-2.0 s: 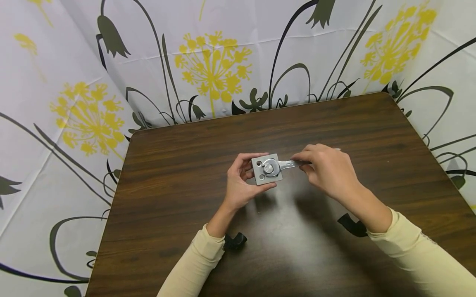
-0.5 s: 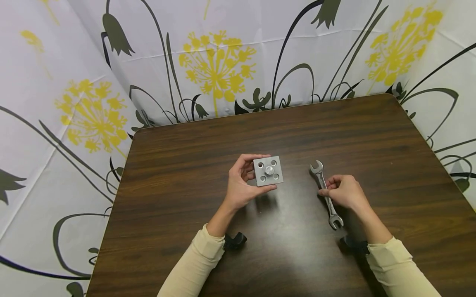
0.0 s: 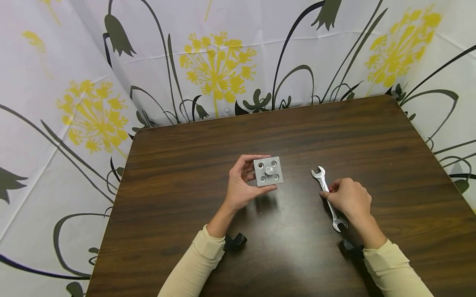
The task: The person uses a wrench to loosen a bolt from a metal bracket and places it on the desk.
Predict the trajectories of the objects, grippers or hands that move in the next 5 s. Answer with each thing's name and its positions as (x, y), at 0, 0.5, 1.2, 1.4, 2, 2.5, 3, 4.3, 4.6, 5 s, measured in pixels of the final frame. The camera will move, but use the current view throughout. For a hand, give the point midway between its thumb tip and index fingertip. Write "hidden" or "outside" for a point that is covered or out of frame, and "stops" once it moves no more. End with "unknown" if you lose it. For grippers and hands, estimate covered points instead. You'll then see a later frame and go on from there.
right hand: (314, 193) (312, 189) (264, 173) stops

